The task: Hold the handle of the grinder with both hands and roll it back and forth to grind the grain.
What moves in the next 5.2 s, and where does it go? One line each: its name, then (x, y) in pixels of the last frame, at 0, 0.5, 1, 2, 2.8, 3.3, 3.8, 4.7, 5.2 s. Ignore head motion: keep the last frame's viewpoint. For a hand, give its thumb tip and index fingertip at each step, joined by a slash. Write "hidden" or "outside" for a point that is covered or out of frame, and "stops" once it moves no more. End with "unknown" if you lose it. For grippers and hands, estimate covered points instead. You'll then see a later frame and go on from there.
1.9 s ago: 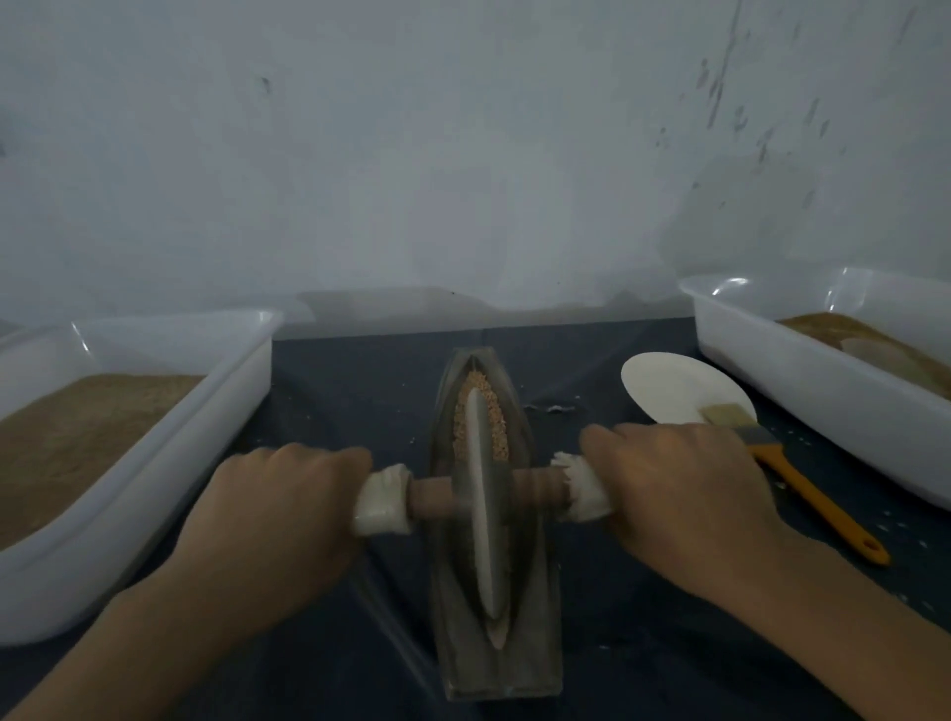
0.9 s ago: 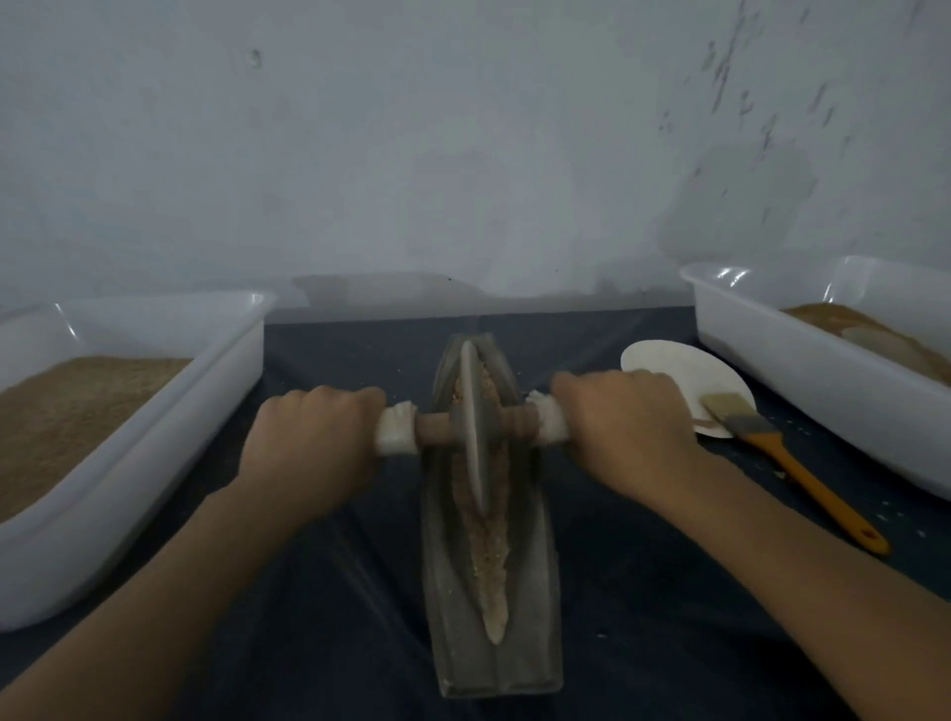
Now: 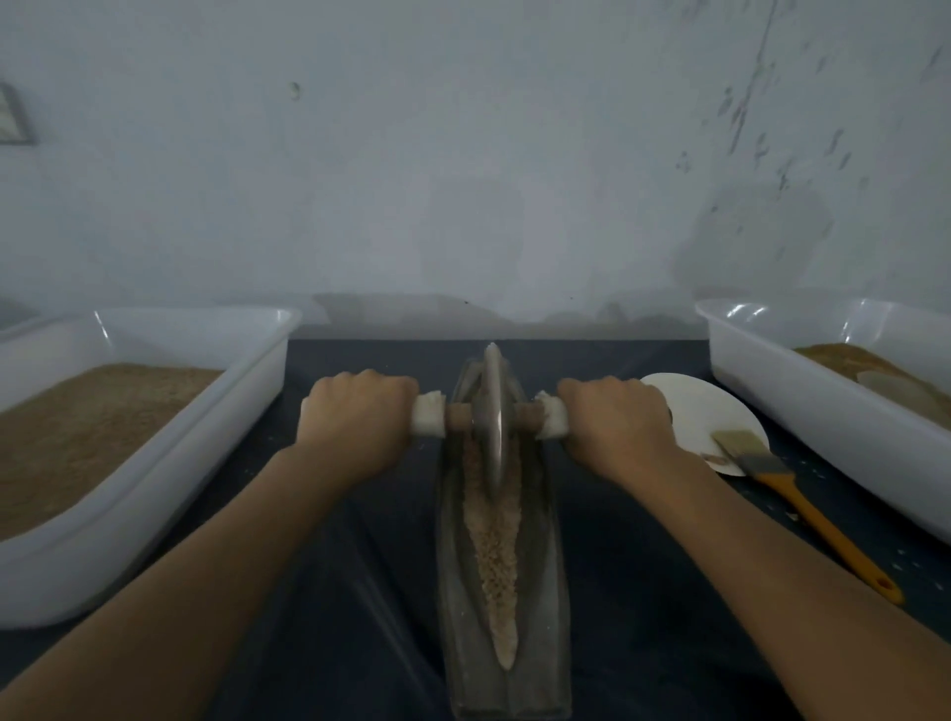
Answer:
metal grinding wheel with wooden handle: (493, 418) (493, 497) (486, 472) (502, 515) (478, 495) (473, 507) (495, 432) (487, 467) (491, 436)
left hand: (407, 419)/(400, 409) (386, 506)/(372, 487) (389, 485)/(382, 467) (369, 546)/(356, 508) (373, 528)/(362, 506) (384, 522)/(378, 498) (414, 434)/(407, 424) (408, 478)/(396, 461) (406, 445)/(394, 434)
right hand: (563, 418)/(571, 408) (608, 516)/(613, 492) (580, 478)/(582, 454) (608, 533)/(616, 511) (587, 491)/(584, 468) (583, 493)/(576, 466) (558, 432)/(566, 421) (584, 488)/(574, 452) (570, 444)/(583, 419)

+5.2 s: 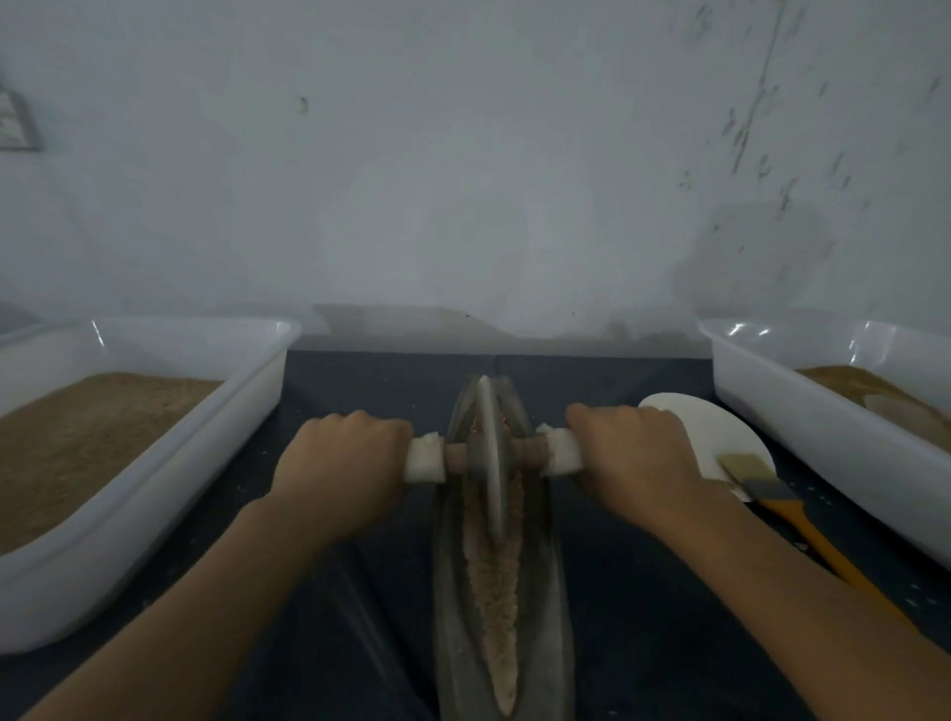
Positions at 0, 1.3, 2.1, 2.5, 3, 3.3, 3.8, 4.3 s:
metal grinding wheel with wooden handle: (492, 456) (501, 510) (494, 492) (490, 483) (496, 438) (491, 481) (480, 428) (505, 531)
left hand: (404, 464)/(392, 453) (402, 514)/(389, 489) (409, 494)/(395, 475) (410, 496)/(398, 477) (421, 445)/(411, 430) (415, 494)/(406, 473) (421, 445)/(407, 435) (406, 536)/(396, 503)
right hand: (573, 466)/(587, 440) (601, 552)/(619, 520) (591, 529)/(607, 503) (572, 499)/(584, 474) (556, 447)/(575, 437) (582, 507)/(594, 480) (569, 429)/(567, 412) (611, 576)/(628, 544)

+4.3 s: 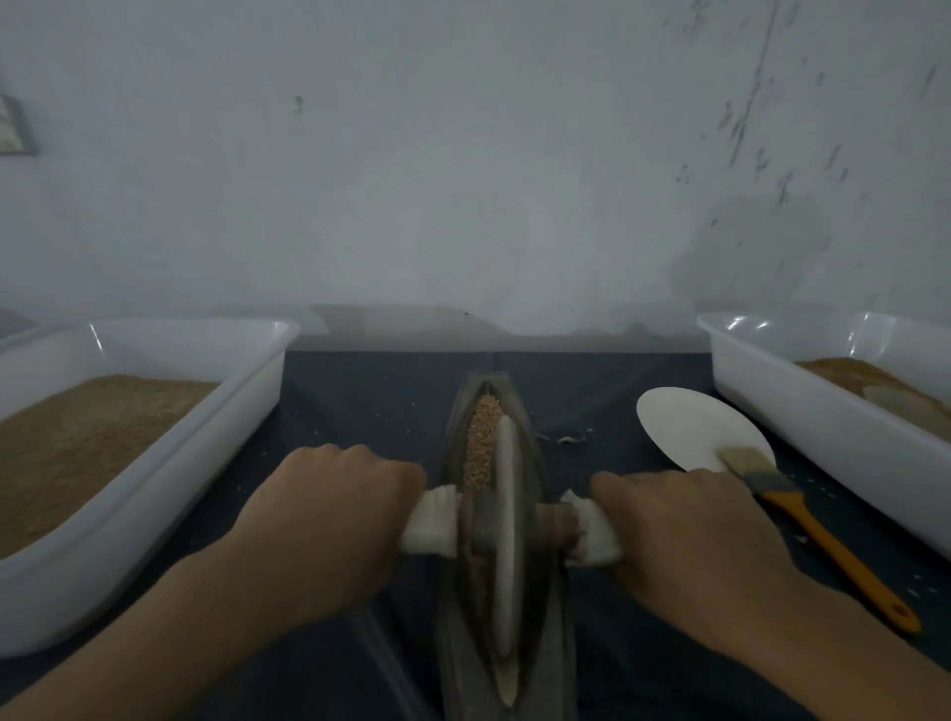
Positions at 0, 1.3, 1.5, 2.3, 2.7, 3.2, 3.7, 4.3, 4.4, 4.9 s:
metal grinding wheel with wooden handle: (505, 528) (484, 425) (495, 501) (494, 509) (488, 445) (482, 518) (490, 418) (485, 483) (488, 439) (502, 536)
left hand: (406, 534)/(395, 501) (420, 441)/(409, 433) (411, 513)/(395, 490) (399, 520)/(379, 506) (416, 457)/(402, 449) (399, 544)/(381, 524) (426, 427)/(417, 417) (409, 498)/(394, 481) (416, 451)/(405, 439) (406, 548)/(394, 516)
right hand: (612, 572)/(628, 539) (555, 426)/(564, 415) (588, 516)/(605, 496) (599, 524)/(617, 499) (559, 450)/(577, 436) (628, 534)/(616, 500) (566, 422)/(568, 410) (583, 490)/(582, 465) (574, 435)/(569, 419) (629, 561)/(631, 536)

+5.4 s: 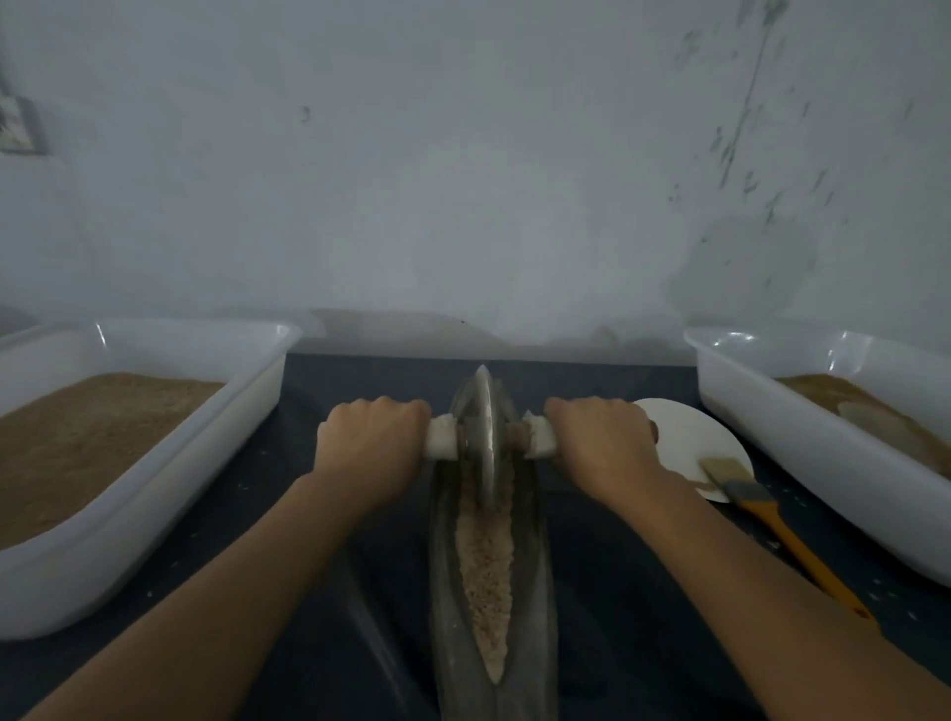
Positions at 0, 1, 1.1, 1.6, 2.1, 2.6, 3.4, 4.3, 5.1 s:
metal grinding wheel with wooden handle: (486, 437) (474, 489) (480, 520) (476, 435) (492, 534) (484, 439) (478, 443) (489, 479) (480, 475)
left hand: (418, 444)/(412, 435) (417, 497)/(397, 479) (408, 549)/(389, 510) (423, 445)/(408, 437) (371, 587)/(394, 517) (425, 439)/(414, 430) (429, 449)/(415, 435) (415, 481)/(411, 465) (416, 489)/(400, 473)
right hand: (554, 437)/(555, 422) (568, 504)/(568, 481) (590, 563)/(595, 529) (551, 441)/(553, 424) (598, 565)/(613, 545) (547, 447)/(554, 431) (546, 445)/(551, 428) (556, 487)/(568, 474) (556, 483)/(572, 474)

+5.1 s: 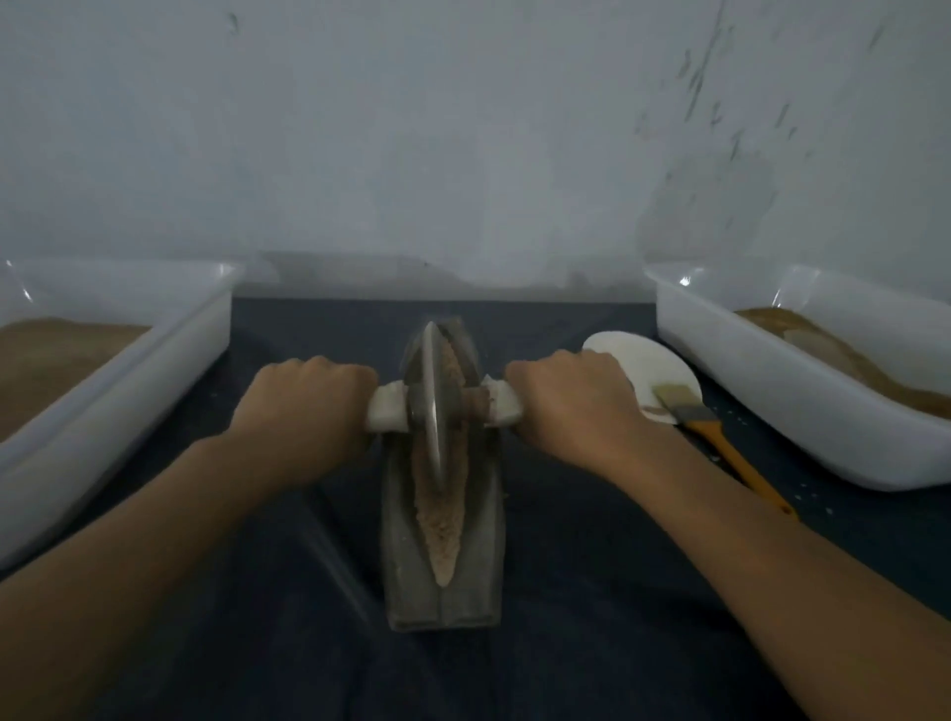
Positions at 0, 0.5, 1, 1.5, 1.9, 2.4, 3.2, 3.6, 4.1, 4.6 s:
metal grinding wheel with wooden handle: (437, 404) (442, 378) (437, 421) (437, 404) (439, 399) (424, 443) (434, 444) (431, 377) (430, 433) (433, 422)
left hand: (373, 421)/(354, 406) (374, 389)/(360, 385) (367, 433)/(347, 420) (376, 418)/(359, 407) (374, 408)/(358, 396) (359, 472)/(336, 449) (337, 494)/(334, 449) (379, 387)/(360, 380) (354, 467)/(332, 439) (347, 459)/(342, 425)
right hand: (513, 410)/(527, 400) (501, 382)/(517, 374) (523, 431)/(539, 417) (507, 409)/(521, 393) (508, 412)/(528, 396) (551, 455)/(547, 428) (537, 472)/(547, 438) (508, 380)/(510, 363) (531, 447)/(537, 423) (517, 431)/(524, 414)

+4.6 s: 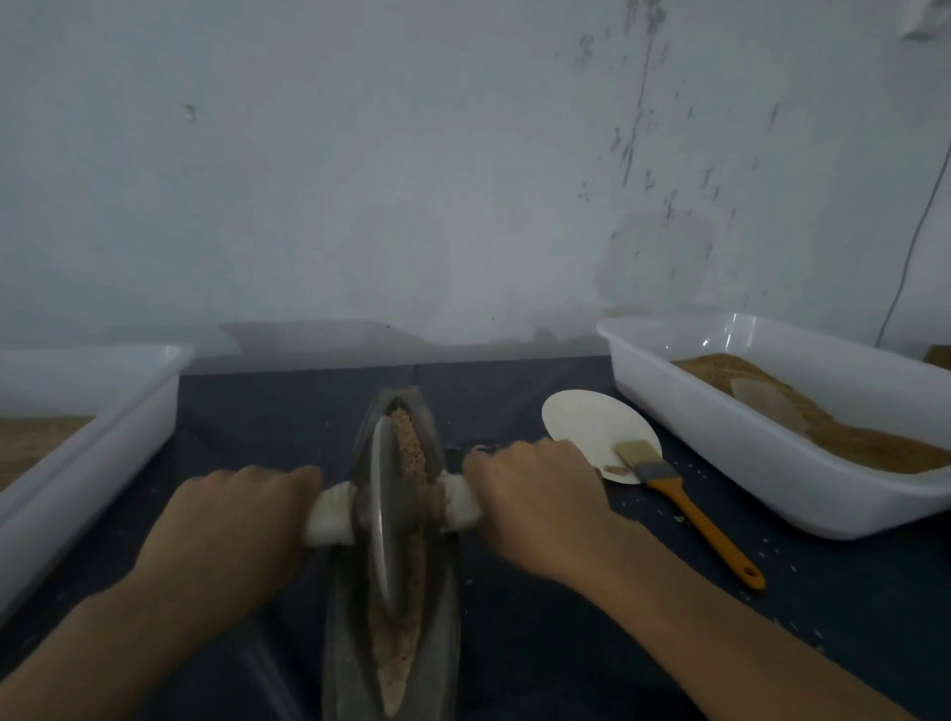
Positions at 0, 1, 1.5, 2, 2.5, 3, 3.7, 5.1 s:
metal grinding wheel with wooden handle: (388, 508) (374, 547) (390, 474) (393, 481) (382, 538) (397, 485) (397, 509) (397, 461)
right hand: (477, 510)/(482, 493) (492, 549)/(496, 520) (464, 465)/(470, 451) (464, 476)/(471, 466) (481, 547)/(489, 521) (460, 484)/(475, 470) (467, 508)/(484, 499) (460, 455)/(465, 441)

